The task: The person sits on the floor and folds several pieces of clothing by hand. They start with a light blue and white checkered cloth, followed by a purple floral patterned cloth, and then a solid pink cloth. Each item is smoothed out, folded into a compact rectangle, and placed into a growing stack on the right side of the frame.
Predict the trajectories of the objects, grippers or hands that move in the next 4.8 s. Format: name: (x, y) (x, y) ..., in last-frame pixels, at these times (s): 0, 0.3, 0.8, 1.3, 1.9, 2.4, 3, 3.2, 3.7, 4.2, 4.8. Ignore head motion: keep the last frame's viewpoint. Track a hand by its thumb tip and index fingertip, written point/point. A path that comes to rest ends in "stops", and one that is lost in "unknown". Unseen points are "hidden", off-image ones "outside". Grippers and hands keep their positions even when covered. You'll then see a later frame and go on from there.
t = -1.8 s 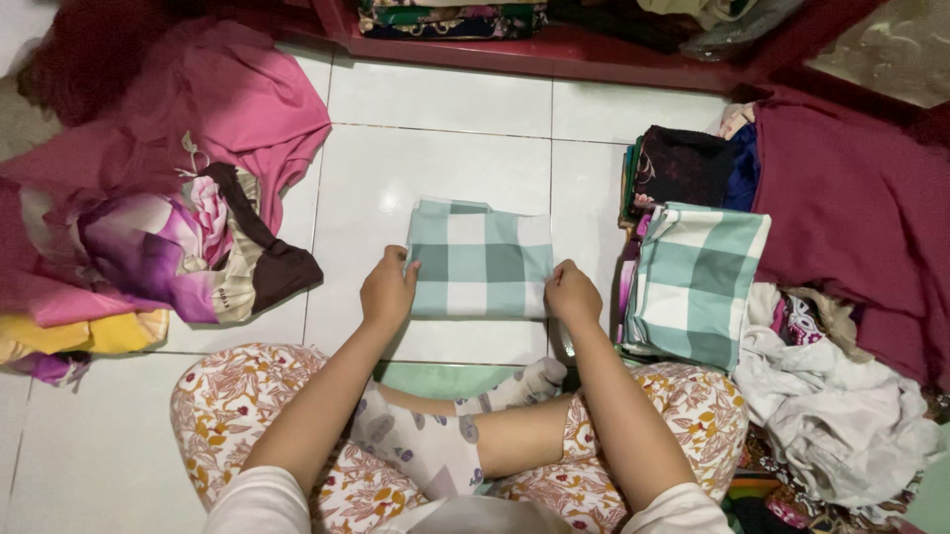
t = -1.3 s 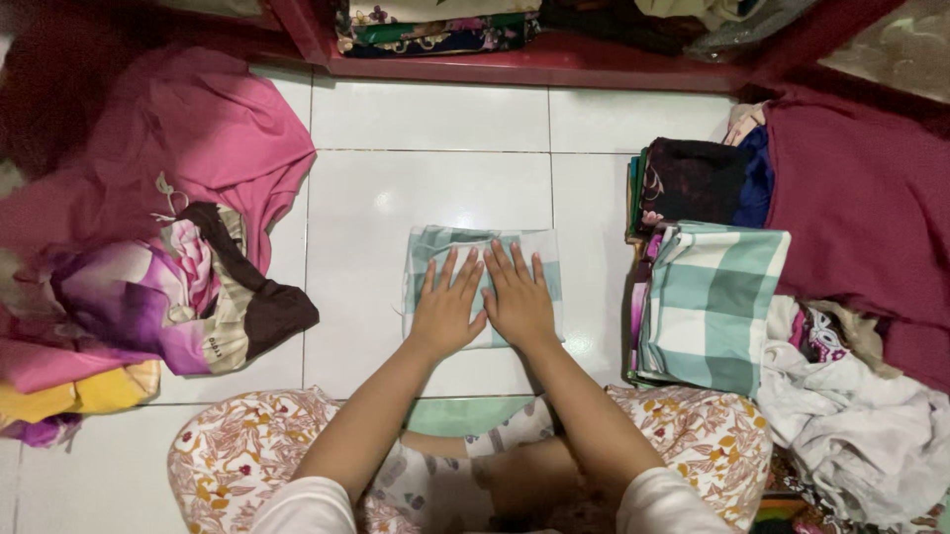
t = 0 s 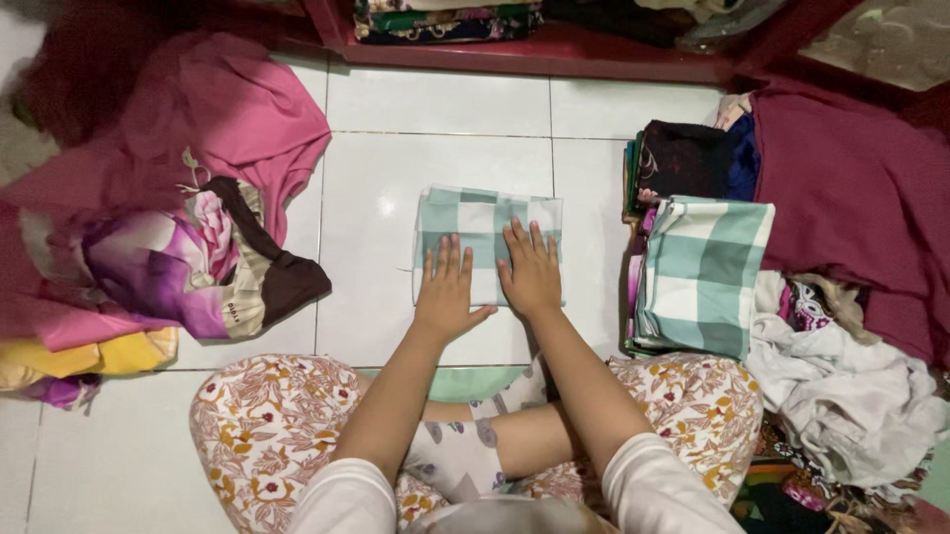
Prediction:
light blue and white checkered cloth: (488, 246) (489, 256) (502, 305) (487, 289) (485, 272) (482, 273) (488, 282) (501, 287) (510, 319) (723, 282) (711, 272)
left hand: (495, 309)/(465, 247) (423, 287)/(438, 259) (417, 266)/(414, 264) (482, 285)/(475, 246) (481, 288)/(455, 240) (483, 287)/(446, 240) (487, 303)/(468, 252) (461, 288)/(412, 252) (470, 318)/(463, 305) (688, 291)/(650, 245) (725, 281)/(736, 241)
right hand: (499, 263)/(505, 227) (516, 318)/(507, 263) (567, 272)/(576, 248) (485, 292)/(478, 257) (497, 229)/(504, 196) (509, 274)/(513, 221) (528, 260)/(530, 227) (537, 286)/(548, 274) (562, 318)/(572, 300) (775, 345)/(793, 303) (728, 281)/(746, 240)

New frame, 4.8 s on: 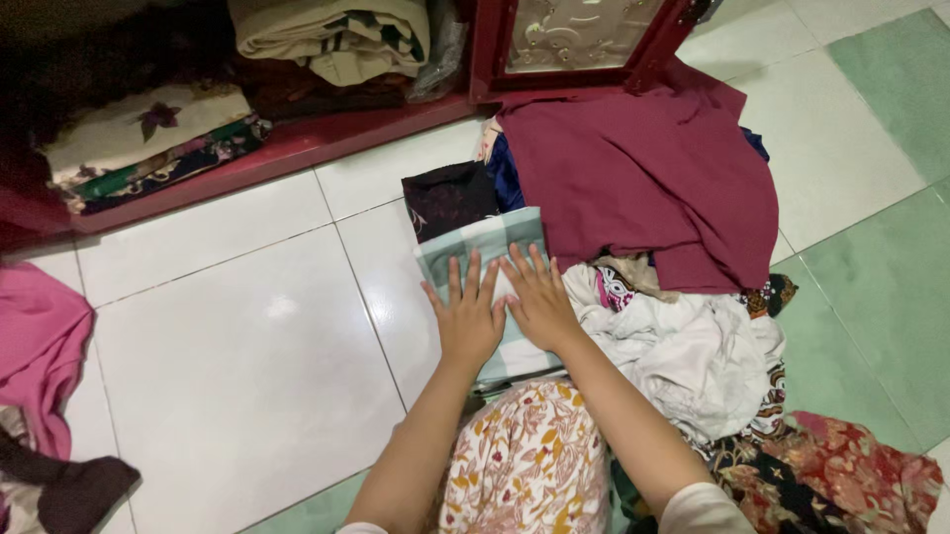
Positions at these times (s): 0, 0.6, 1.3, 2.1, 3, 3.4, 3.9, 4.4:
light blue and white checkered cloth: (496, 294) (493, 291) (481, 315) stops
purple floral patterned cloth: (52, 482) (52, 482) (52, 482) (100, 470) (307, 455) (340, 451) (310, 488) (265, 376)
left hand: (503, 301)/(494, 262) (485, 291)/(456, 257) outside/(205, 502) outside outside/(58, 527) (255, 515)/(248, 492) (205, 522)/(213, 495) outside
right hand: (508, 298)/(503, 257) (505, 286)/(508, 246) (383, 426)/(381, 374) (160, 499)/(134, 480) (321, 419)/(317, 372) (414, 442)/(413, 437) (369, 488)/(363, 456) (479, 384)/(475, 358)

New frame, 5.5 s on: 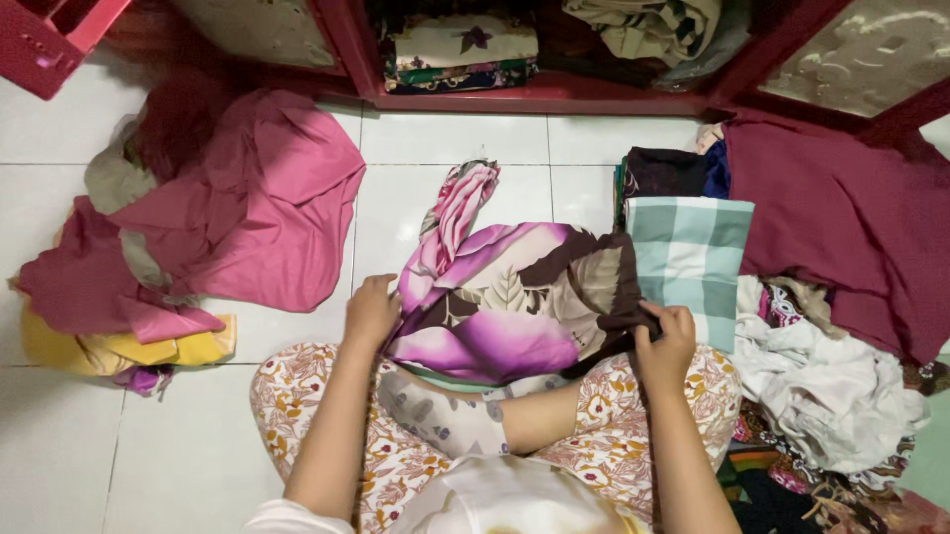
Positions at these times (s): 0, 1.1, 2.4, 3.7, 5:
purple floral patterned cloth: (512, 297) (474, 310) (506, 328) (460, 199) (468, 275)
left hand: (399, 297)/(393, 276) (459, 256)/(459, 256) (357, 311)/(375, 306) (337, 285)/(339, 282) (419, 330)/(413, 285)
right hand: (643, 323)/(643, 305) (601, 342)/(593, 328) (669, 308)/(656, 288) (602, 266)/(592, 244) (591, 252)/(605, 223)

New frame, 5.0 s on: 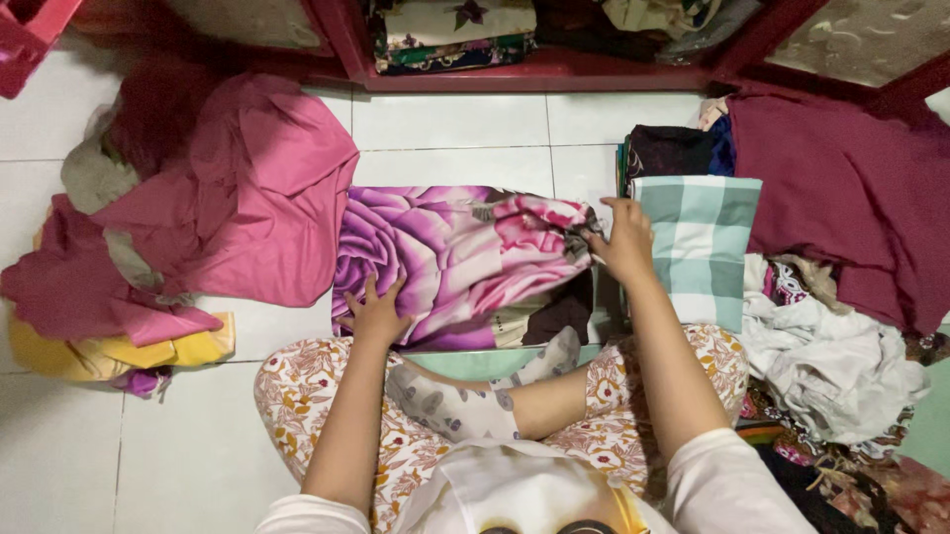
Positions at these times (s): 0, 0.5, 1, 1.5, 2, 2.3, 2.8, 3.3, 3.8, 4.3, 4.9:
purple floral patterned cloth: (460, 267) (462, 258) (505, 245) (502, 236) (504, 271) (513, 185) (468, 312) (485, 172) (457, 261) (462, 247) (533, 277)
left hand: (412, 325)/(404, 280) (454, 316)/(425, 281) (416, 287)/(407, 275) (411, 298)/(409, 303) (420, 360)/(427, 346) (389, 149)/(407, 123) (390, 346)/(391, 333) (362, 283)/(361, 269) (432, 339)/(428, 330) (493, 334)/(498, 312) (389, 290)/(390, 266)
right hand: (586, 241)/(601, 210) (539, 261)/(527, 230) (526, 343)/(554, 318) (566, 302)/(560, 294) (577, 357)/(569, 352) (637, 152)/(623, 134) (579, 329)/(566, 327) (657, 223)/(642, 204) (571, 315)/(559, 296) (525, 333)/(520, 327) (687, 224)/(690, 208)

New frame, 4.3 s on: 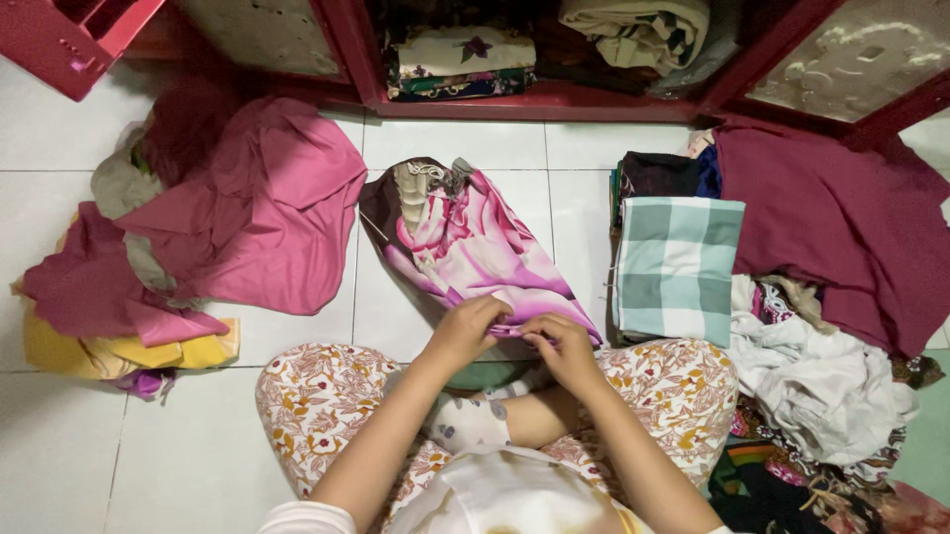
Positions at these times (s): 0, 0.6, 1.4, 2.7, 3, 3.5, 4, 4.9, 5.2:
purple floral patterned cloth: (472, 252) (539, 284) (466, 245) (458, 254) (462, 259) (477, 264) (468, 269) (481, 252) (471, 237)
left hand: (499, 336)/(504, 314) (402, 292)/(404, 270) (366, 314)/(374, 314) (453, 256)/(434, 221) (444, 257)/(423, 223) (470, 265)/(472, 237) (461, 233)/(444, 203) (460, 271)/(448, 228) (452, 238)/(459, 198)
right hand: (529, 336)/(525, 330) (685, 239)/(688, 224) (591, 298)/(587, 293) (482, 256)/(488, 222) (564, 250)/(588, 219) (515, 254)/(511, 228) (510, 228)/(528, 195) (557, 243)/(568, 215) (548, 263)/(569, 243)

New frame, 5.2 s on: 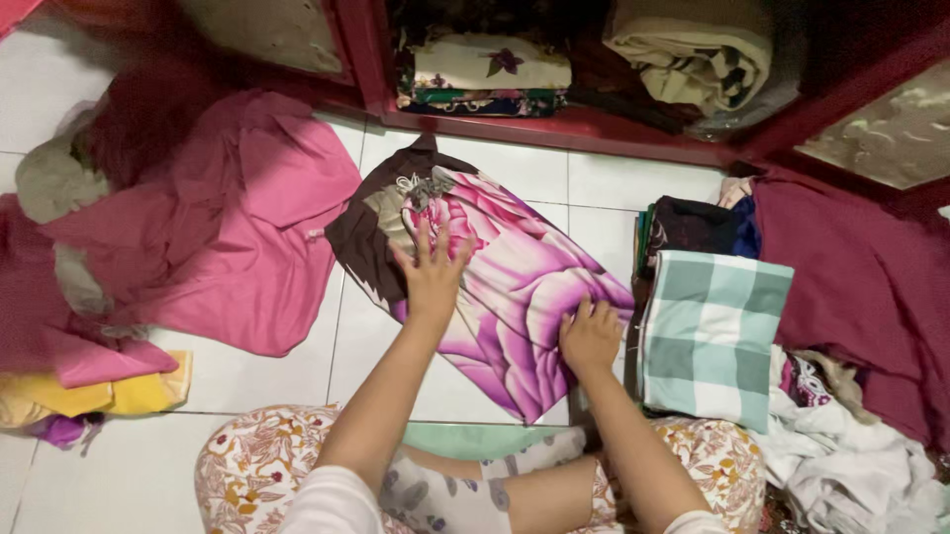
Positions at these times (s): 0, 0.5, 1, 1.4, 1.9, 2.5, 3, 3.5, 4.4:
purple floral patterned cloth: (478, 277) (477, 298) (475, 322) (489, 336) (473, 292) (487, 302) (496, 331) (491, 335) (504, 323)
left hand: (456, 277)/(470, 235) (432, 394)/(449, 381) (438, 388)/(442, 379) (424, 355)/(427, 354) (417, 312)/(398, 279) (403, 370)/(390, 349) (424, 336)/(404, 326) (422, 281)/(390, 255) (481, 288)/(462, 245)
right hand: (563, 314)/(588, 293) (588, 361)/(573, 354) (558, 365)/(552, 365) (583, 366)/(558, 367) (543, 309)/(550, 279) (566, 352)/(575, 361) (565, 337)/(580, 313) (516, 321)/(518, 289) (539, 286)/(556, 255)

